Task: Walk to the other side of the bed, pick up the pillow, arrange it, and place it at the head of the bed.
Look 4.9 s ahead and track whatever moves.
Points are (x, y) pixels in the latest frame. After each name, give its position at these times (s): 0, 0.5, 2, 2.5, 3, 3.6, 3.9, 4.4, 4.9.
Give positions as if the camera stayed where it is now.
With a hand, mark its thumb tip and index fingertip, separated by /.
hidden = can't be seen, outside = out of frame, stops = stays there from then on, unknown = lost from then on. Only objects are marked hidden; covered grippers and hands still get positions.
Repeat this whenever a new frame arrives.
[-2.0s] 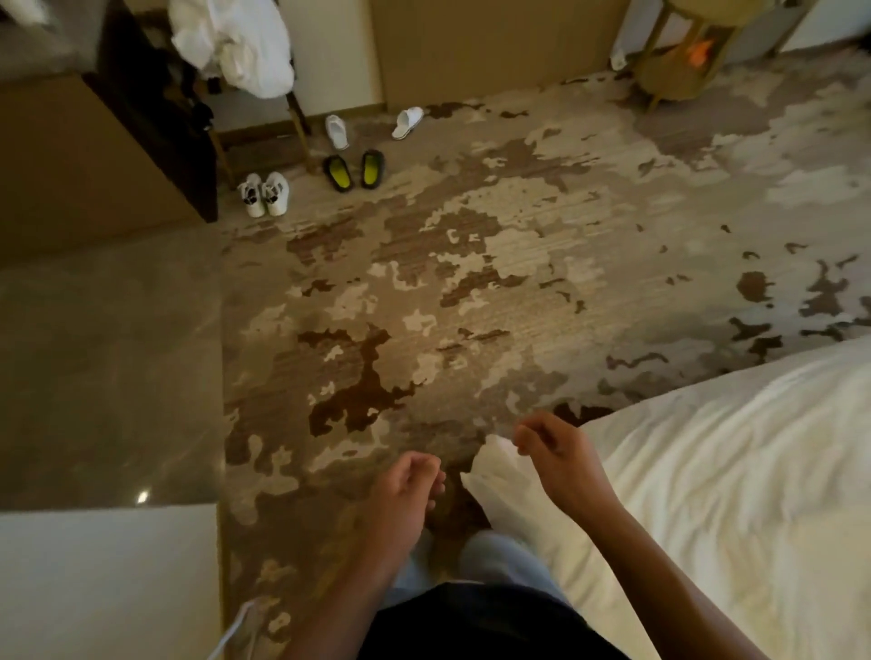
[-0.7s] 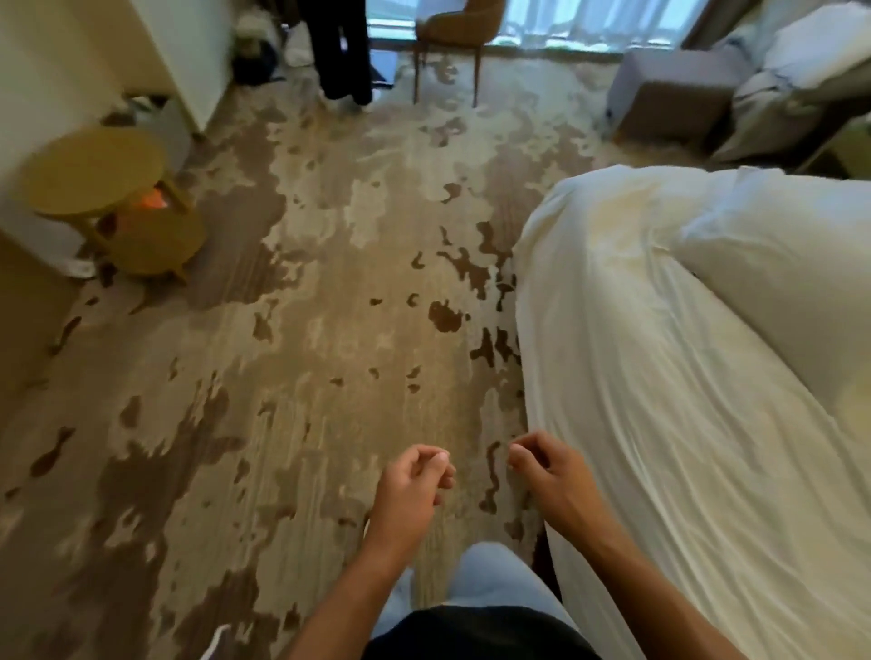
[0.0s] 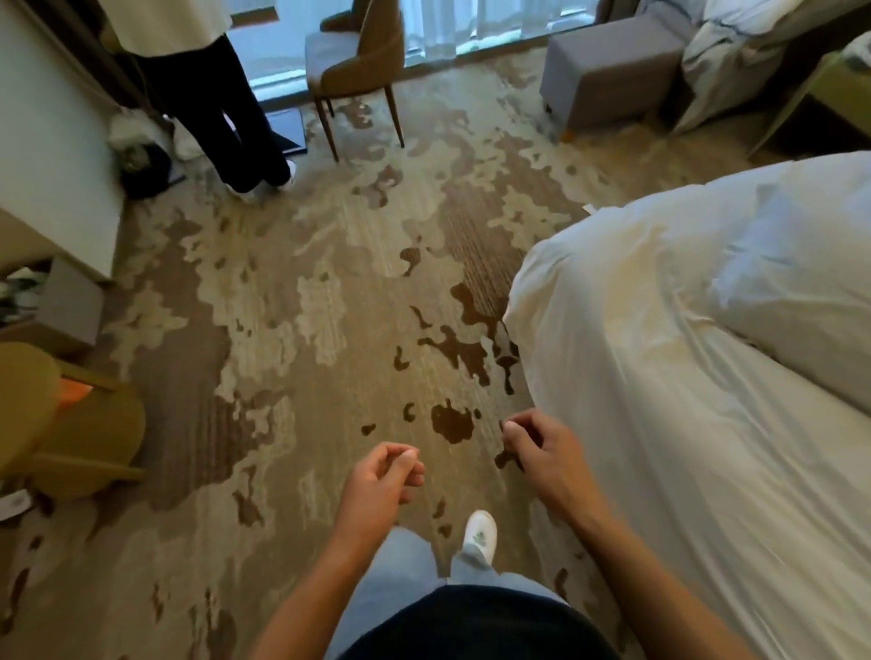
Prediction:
left hand: (408, 454)/(421, 459) (420, 190)/(427, 194) outside outside outside outside outside outside outside
right hand: (508, 426)/(499, 428) (495, 203)/(488, 209) (740, 59)/(737, 54) outside outside outside outside outside outside

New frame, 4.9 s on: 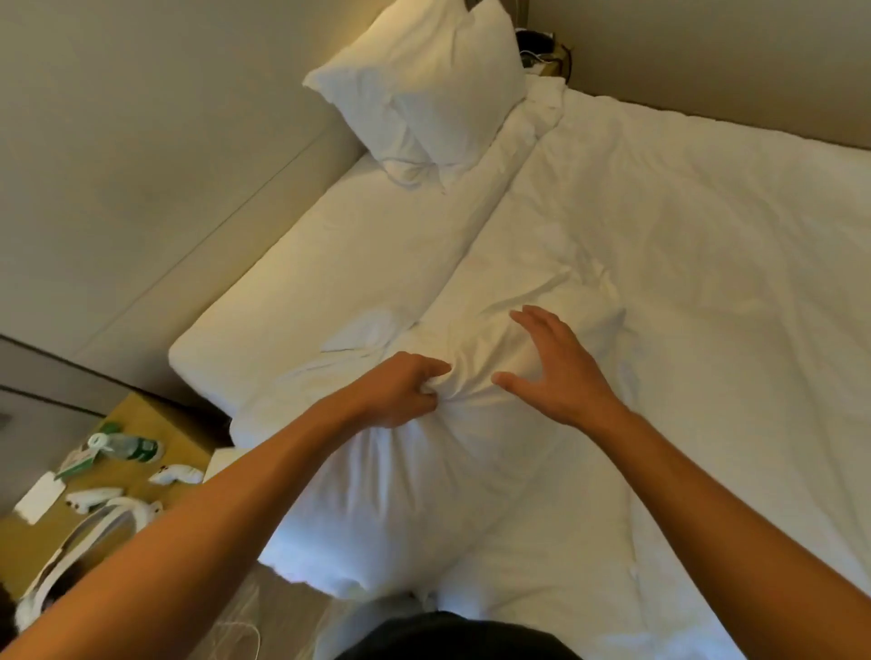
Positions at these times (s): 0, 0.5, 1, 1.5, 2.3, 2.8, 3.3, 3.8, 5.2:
large white pillow: (442, 435) (432, 439) (435, 447) (342, 404) (348, 378) (377, 375) (380, 359) (362, 374) (367, 371)
left hand: (423, 400)/(423, 397) (388, 433)/(401, 423) (383, 428)/(363, 439) (301, 298)/(302, 302) (311, 293)/(312, 295) (331, 279)/(331, 286) (347, 251)/(338, 265) (311, 260)/(316, 270) (324, 283)/(313, 293)
right hand: (496, 375)/(516, 313) (438, 394)/(442, 343) (445, 390)/(488, 385) (386, 325)/(434, 347) (429, 369)/(470, 369) (485, 374)/(514, 397) (554, 337)/(579, 331) (421, 332)/(446, 331) (468, 342)/(472, 362)

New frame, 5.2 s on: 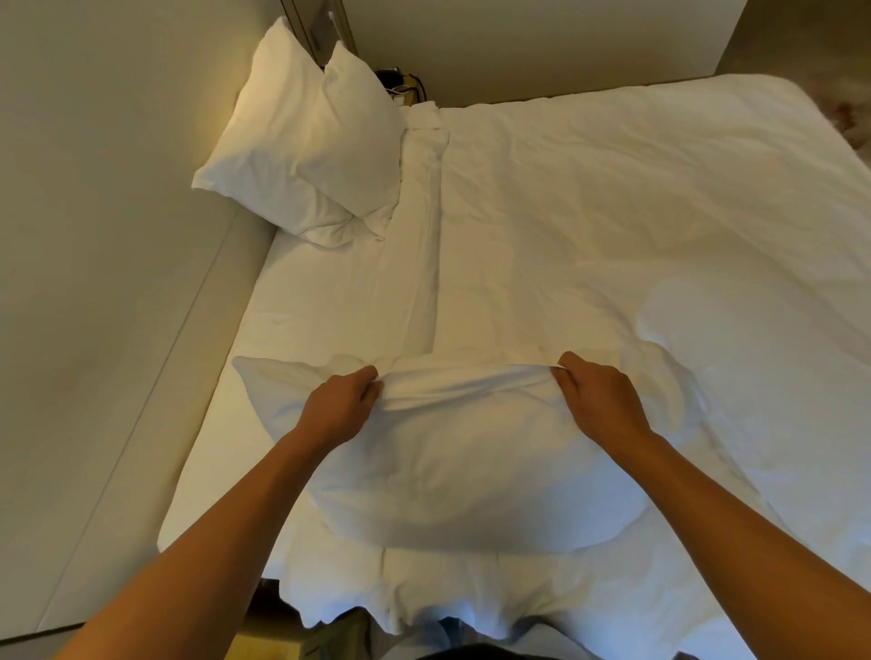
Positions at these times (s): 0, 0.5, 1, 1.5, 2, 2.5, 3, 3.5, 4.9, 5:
large white pillow: (470, 449) (438, 419) (251, 359) (187, 409) (173, 386) (211, 371) (214, 362) (134, 335) (120, 309) (101, 302)
left hand: (376, 379)/(366, 395) (293, 319)/(293, 345) (79, 319)/(95, 350) (129, 388)/(140, 404) (136, 371)/(136, 385) (122, 379)/(131, 392) (130, 376)/(143, 385) (14, 340)/(32, 357) (22, 316)/(35, 331) outside/(15, 324)
right hand: (560, 368)/(571, 385) (526, 268)/(540, 298) (350, 179)/(366, 214) (299, 295)/(318, 312) (293, 279)/(308, 292) (287, 260)/(301, 274) (289, 250)/(299, 259) (193, 192)/(209, 208) (144, 182)/(162, 189) (122, 171)/(141, 179)

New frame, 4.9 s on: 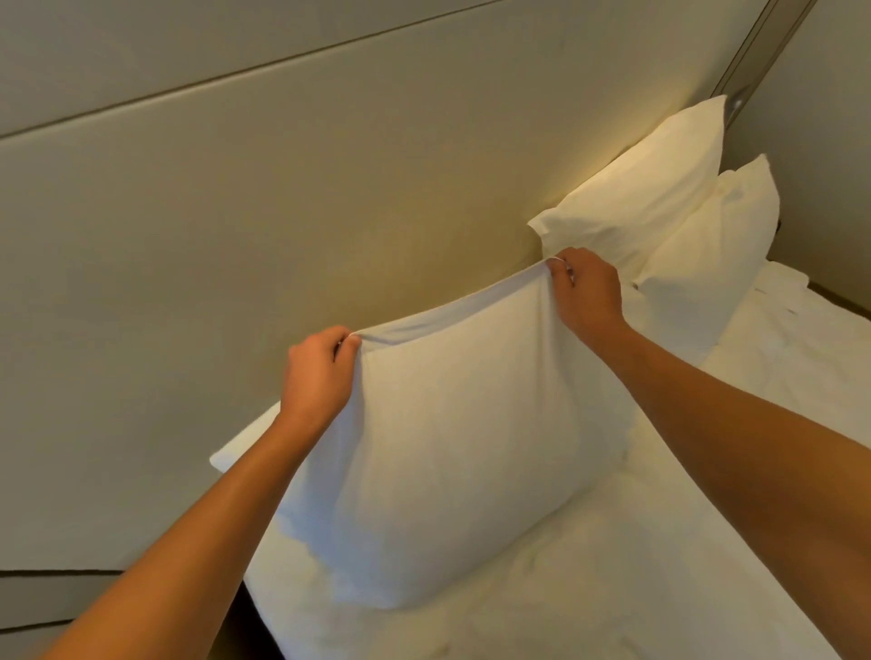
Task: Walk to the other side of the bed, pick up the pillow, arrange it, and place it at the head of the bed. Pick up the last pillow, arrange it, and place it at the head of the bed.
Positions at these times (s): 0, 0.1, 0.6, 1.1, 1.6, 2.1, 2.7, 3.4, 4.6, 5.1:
large white pillow: (456, 435) (445, 408) (422, 374) (419, 376) (583, 557) stops
left hand: (348, 335)/(348, 365) (334, 311)/(338, 342) (388, 409)/(375, 363) (364, 434)/(353, 392) (555, 563)/(542, 515) outside outside outside outside outside
right hand: (557, 255)/(557, 265) (548, 230)/(547, 240) (460, 389)/(472, 358) (423, 419)/(440, 379) (646, 641)/(671, 594) outside outside outside outside outside

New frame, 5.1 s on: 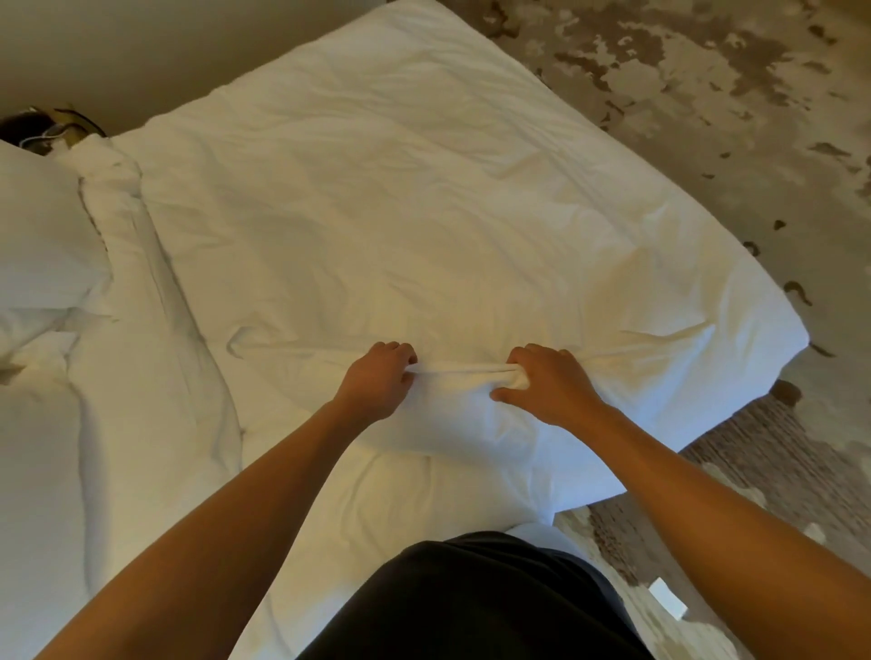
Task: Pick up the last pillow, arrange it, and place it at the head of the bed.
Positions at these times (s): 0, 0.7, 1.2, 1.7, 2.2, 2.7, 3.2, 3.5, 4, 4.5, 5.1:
smaller white pillow: (463, 401) (451, 396) (445, 400) (455, 389) (378, 349) (174, 477) (176, 570) (178, 572) (191, 569) (194, 534) (15, 552)
left hand: (408, 373)/(408, 365) (386, 351)/(381, 356) (364, 350)/(360, 363) (347, 330)/(350, 343) (218, 334)/(233, 342) outside outside outside outside outside outside
right hand: (491, 391)/(515, 373) (531, 341)/(530, 347) (529, 346)/(531, 357) (526, 308)/(521, 326) (425, 236)/(425, 257) (157, 340)/(172, 363) (157, 455)/(190, 449) (171, 445)/(195, 444) (177, 447)/(201, 445) (167, 423)/(181, 424) outside

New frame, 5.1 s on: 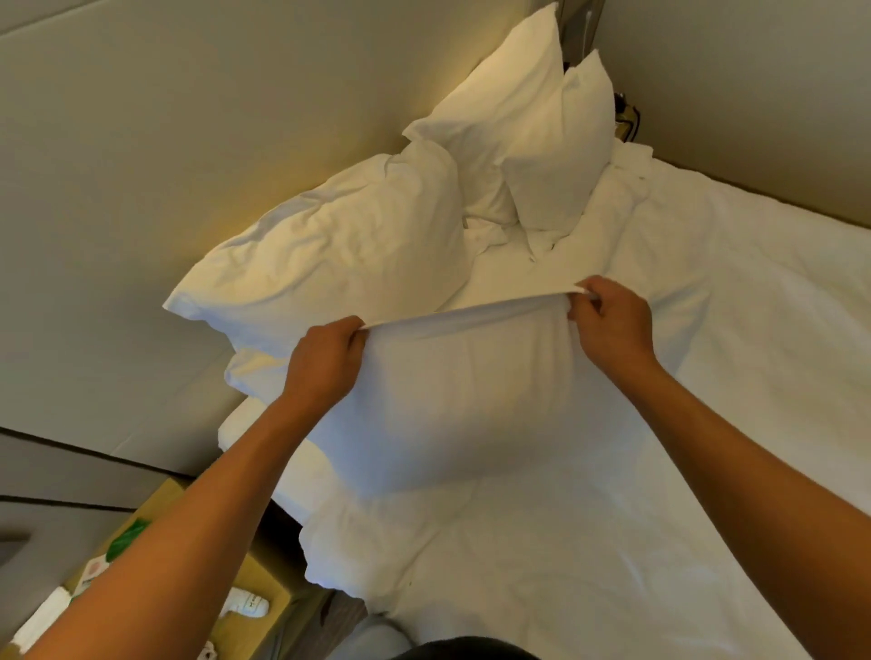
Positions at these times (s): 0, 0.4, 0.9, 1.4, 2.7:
smaller white pillow: (476, 392) (442, 351) (420, 322) (424, 330) (385, 297)
left hand: (359, 329)/(356, 350) (348, 326)/(348, 351) (334, 294)/(335, 317) (364, 332)/(366, 352) (357, 340)/(355, 297)
right hand: (581, 293)/(572, 304) (538, 249)/(534, 260) (492, 204)/(492, 219) (488, 248)/(495, 265) (387, 298)/(438, 274)

